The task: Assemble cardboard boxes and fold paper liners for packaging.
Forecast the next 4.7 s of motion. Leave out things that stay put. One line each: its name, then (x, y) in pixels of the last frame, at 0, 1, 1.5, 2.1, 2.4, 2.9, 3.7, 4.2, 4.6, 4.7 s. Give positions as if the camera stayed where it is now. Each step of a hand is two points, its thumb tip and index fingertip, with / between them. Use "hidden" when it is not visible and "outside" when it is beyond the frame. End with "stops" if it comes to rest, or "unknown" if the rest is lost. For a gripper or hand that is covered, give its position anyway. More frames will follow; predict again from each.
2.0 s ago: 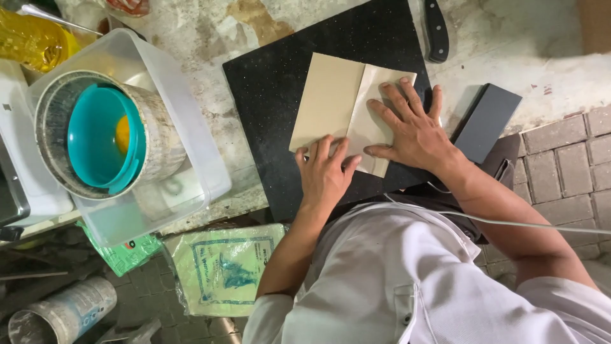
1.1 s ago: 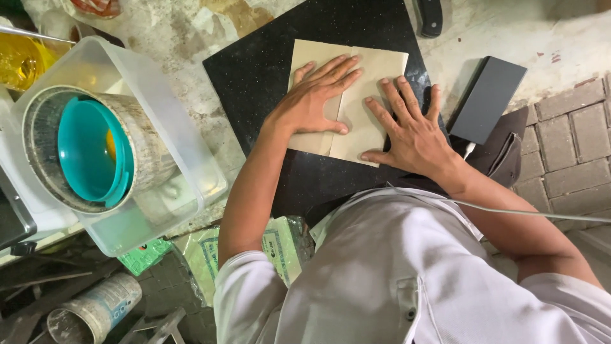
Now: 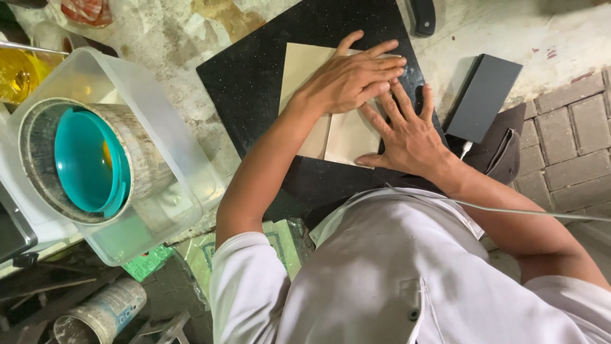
brown paper sheet: (334, 103) (332, 107) (309, 94) (289, 87) (289, 90) (298, 88) (326, 107) (331, 108) stops
black-handled kitchen knife: (422, 11) (422, 11) (422, 11) outside (425, 102) (403, 194) (420, 184) (405, 154) (401, 139) (403, 138)
left hand: (386, 83)/(404, 69) (380, 92)/(399, 69) (330, 68)/(317, 29) (332, 128)/(318, 111) (319, 110)/(320, 110) (334, 112)/(335, 105) (379, 120)/(362, 70) (387, 130)/(373, 78) (388, 130)/(381, 81) (388, 130)/(381, 81)
right hand: (355, 162)/(359, 102) (378, 178)/(384, 131) (431, 76)/(444, 45) outside (477, 111)/(474, 69) (450, 210)/(436, 184) (422, 207)/(412, 194) (405, 178)/(405, 183) (402, 174)/(399, 172) (402, 172)/(400, 173)

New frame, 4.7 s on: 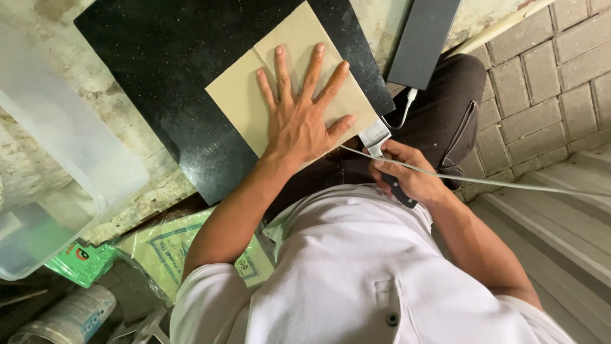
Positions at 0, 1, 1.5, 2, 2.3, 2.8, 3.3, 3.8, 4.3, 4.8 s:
brown paper sheet: (292, 91) (302, 120) (301, 122) (298, 121) (267, 72) outside outside outside (250, 12) (269, 55)
black-handled kitchen knife: (372, 134) (379, 144) (367, 119) (419, 100) (459, 40) (453, 14) (454, 10) (421, 12) (475, 23) (464, 33)
left hand: (357, 116)/(344, 61) (353, 113)/(341, 58) (353, 117)/(341, 60) (347, 114)/(340, 62) (300, 30)/outside outside outside outside outside (256, 79)/(268, 71)
right hand: (374, 161)/(372, 161) (382, 180)/(377, 183) (366, 159)/(358, 161) (408, 157)/(399, 145) (430, 121)/(423, 98) (426, 85)/(421, 64) (425, 78)/(423, 58) (401, 85)/(400, 70) (437, 89)/(438, 67) (434, 116)/(431, 96)

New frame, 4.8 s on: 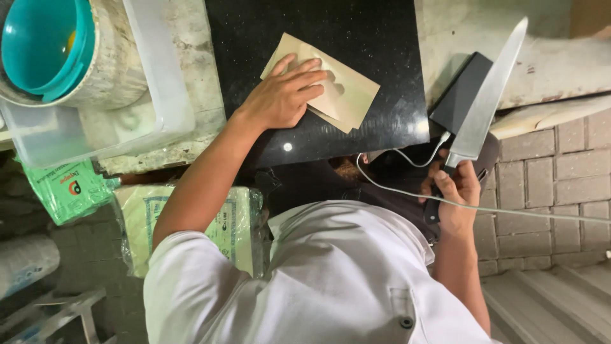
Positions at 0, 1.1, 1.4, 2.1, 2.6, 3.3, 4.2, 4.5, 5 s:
black-handled kitchen knife: (477, 117) (397, 51) (392, 54) (389, 55) (389, 52) (385, 44) (367, 16) (380, 37) (395, 39)
left hand: (305, 96)/(318, 93) (304, 99)/(309, 104) (304, 96)/(310, 99) (300, 92)/(307, 92) (301, 94)/(306, 91) (314, 90)/(337, 65) (323, 99)/(339, 61) (319, 98)/(337, 62) (323, 100)/(347, 64)
right hand: (440, 171)/(440, 156) (385, 100)/(398, 81) (386, 97)/(402, 87) (383, 97)/(399, 83) (384, 99)/(396, 81) (380, 104)/(392, 86) (354, 80)/(391, 19) (372, 105)/(408, 64) (373, 98)/(410, 76)

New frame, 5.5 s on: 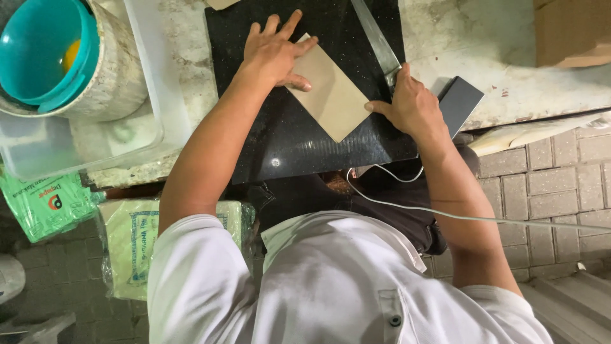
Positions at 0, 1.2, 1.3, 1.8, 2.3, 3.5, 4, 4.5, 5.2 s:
brown paper sheet: (323, 88) (351, 81) (351, 81) (370, 88) (373, 92) (368, 127) (368, 129) (364, 129) (309, 90)
black-handled kitchen knife: (381, 50) (460, 180) (458, 180) (433, 171) (408, 145) (418, 153) (410, 130) (482, 95) (430, 38)
left hand: (311, 92)/(316, 38) (371, 141)/(364, 111) (371, 141)/(364, 112) (390, 142)/(381, 114) (405, 115)/(390, 69) (389, 131)/(372, 83) (390, 136)/(375, 87) (387, 132)/(371, 85) (310, 58)/(283, 26)
right hand: (368, 105)/(406, 68) (425, 212)/(434, 237) (424, 212)/(430, 234) (409, 211)/(408, 226) (384, 173)/(374, 182) (392, 191)/(386, 206) (386, 174)/(377, 187) (435, 174)/(419, 171) (444, 71)/(451, 40)

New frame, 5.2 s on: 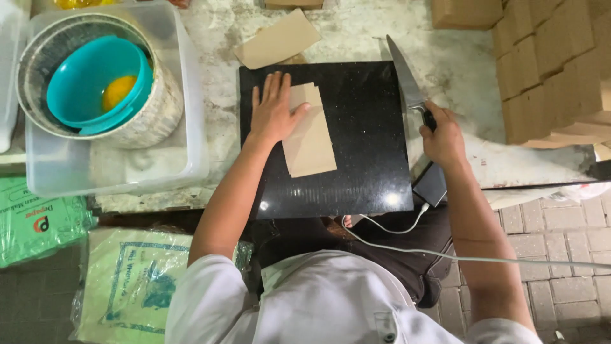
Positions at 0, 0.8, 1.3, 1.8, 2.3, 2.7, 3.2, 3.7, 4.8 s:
brown paper sheet: (305, 130) (296, 132) (298, 133) (293, 131) (275, 125) stops
black-handled kitchen knife: (413, 94) (381, 57) stops
brown cardboard box: (466, 12) outside (446, 8) (420, 22) (390, 90) (360, 120) (374, 120) (382, 121) (353, 116)
left hand: (309, 103)/(287, 75) (299, 123)/(282, 85) (300, 119)/(284, 91) (293, 116)/(280, 89) (346, 91)/(329, 58) (324, 107)/(323, 88) (347, 165)/(324, 106) (354, 180)/(328, 111) (361, 159)/(329, 106)
right hand: (423, 128)/(429, 104) (422, 39)/(462, 2) (433, 37)/(445, 12) (431, 24)/(441, 7) (432, 90)/(454, 111) (370, 150)/(374, 118) (410, 120)/(414, 136) (420, 119)/(431, 135) (354, 168)/(363, 129)

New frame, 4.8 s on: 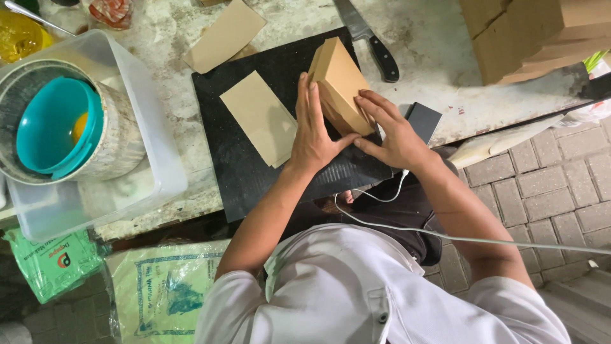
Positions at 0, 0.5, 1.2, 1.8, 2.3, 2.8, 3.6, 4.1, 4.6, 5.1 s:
brown paper sheet: (261, 118) (261, 118) (261, 118) (261, 118) (261, 118) (261, 118) (261, 118) (261, 118) (262, 108) (272, 124)
brown paper liner: hidden hidden hidden hidden hidden hidden hidden hidden (260, 107) (239, 111)
brown cardboard box: (342, 86) (346, 87) (348, 59) outside outside outside hidden hidden hidden hidden
brown cardboard box: hidden hidden hidden hidden hidden hidden (353, 113) (332, 110) (344, 113) (337, 113)
left hand: (361, 129)/(314, 82) (349, 117)/(317, 74) (350, 120)/(321, 88) (369, 181)/(360, 155) (364, 164)/(364, 165) (374, 179)/(368, 165) (351, 153)/(332, 113) (304, 63)/(288, 66) (250, 100)/(216, 73) (203, 95)/(210, 95)
right hand: (355, 140)/(356, 97) (364, 134)/(366, 98) (358, 96)/(357, 64) outside unknown

